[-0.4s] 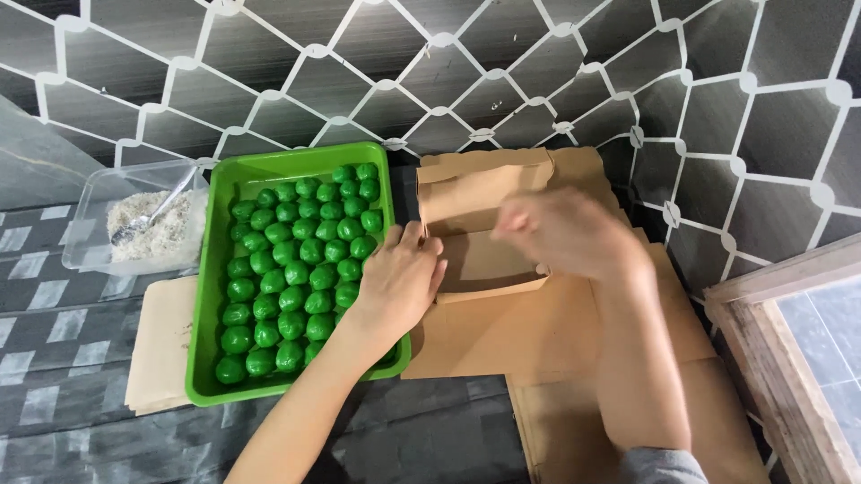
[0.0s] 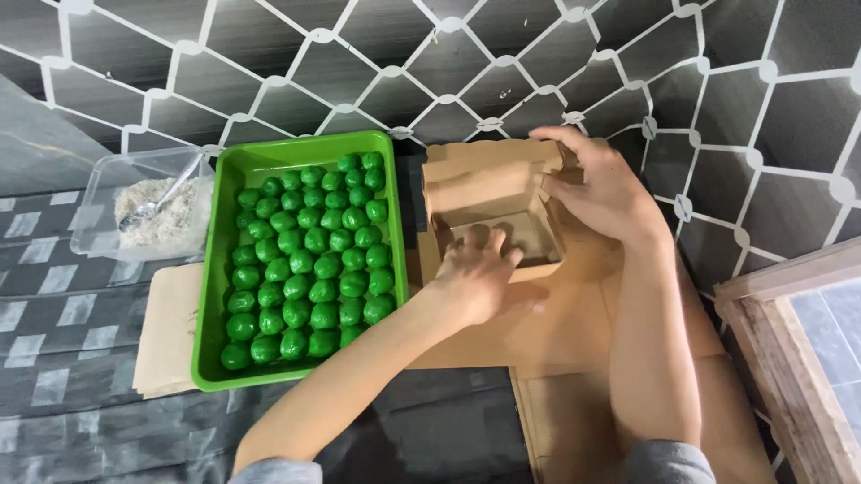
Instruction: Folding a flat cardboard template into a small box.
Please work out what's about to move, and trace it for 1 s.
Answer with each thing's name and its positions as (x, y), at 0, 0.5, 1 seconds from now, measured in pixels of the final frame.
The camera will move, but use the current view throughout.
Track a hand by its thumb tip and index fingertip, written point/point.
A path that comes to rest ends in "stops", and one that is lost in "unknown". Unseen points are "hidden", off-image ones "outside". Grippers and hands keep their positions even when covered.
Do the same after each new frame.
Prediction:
left hand: (536, 301)/(515, 257) (520, 311)/(506, 301) (364, 221)/(373, 204)
right hand: (539, 187)/(531, 136) (566, 188)/(538, 157) (546, 189)/(547, 131)

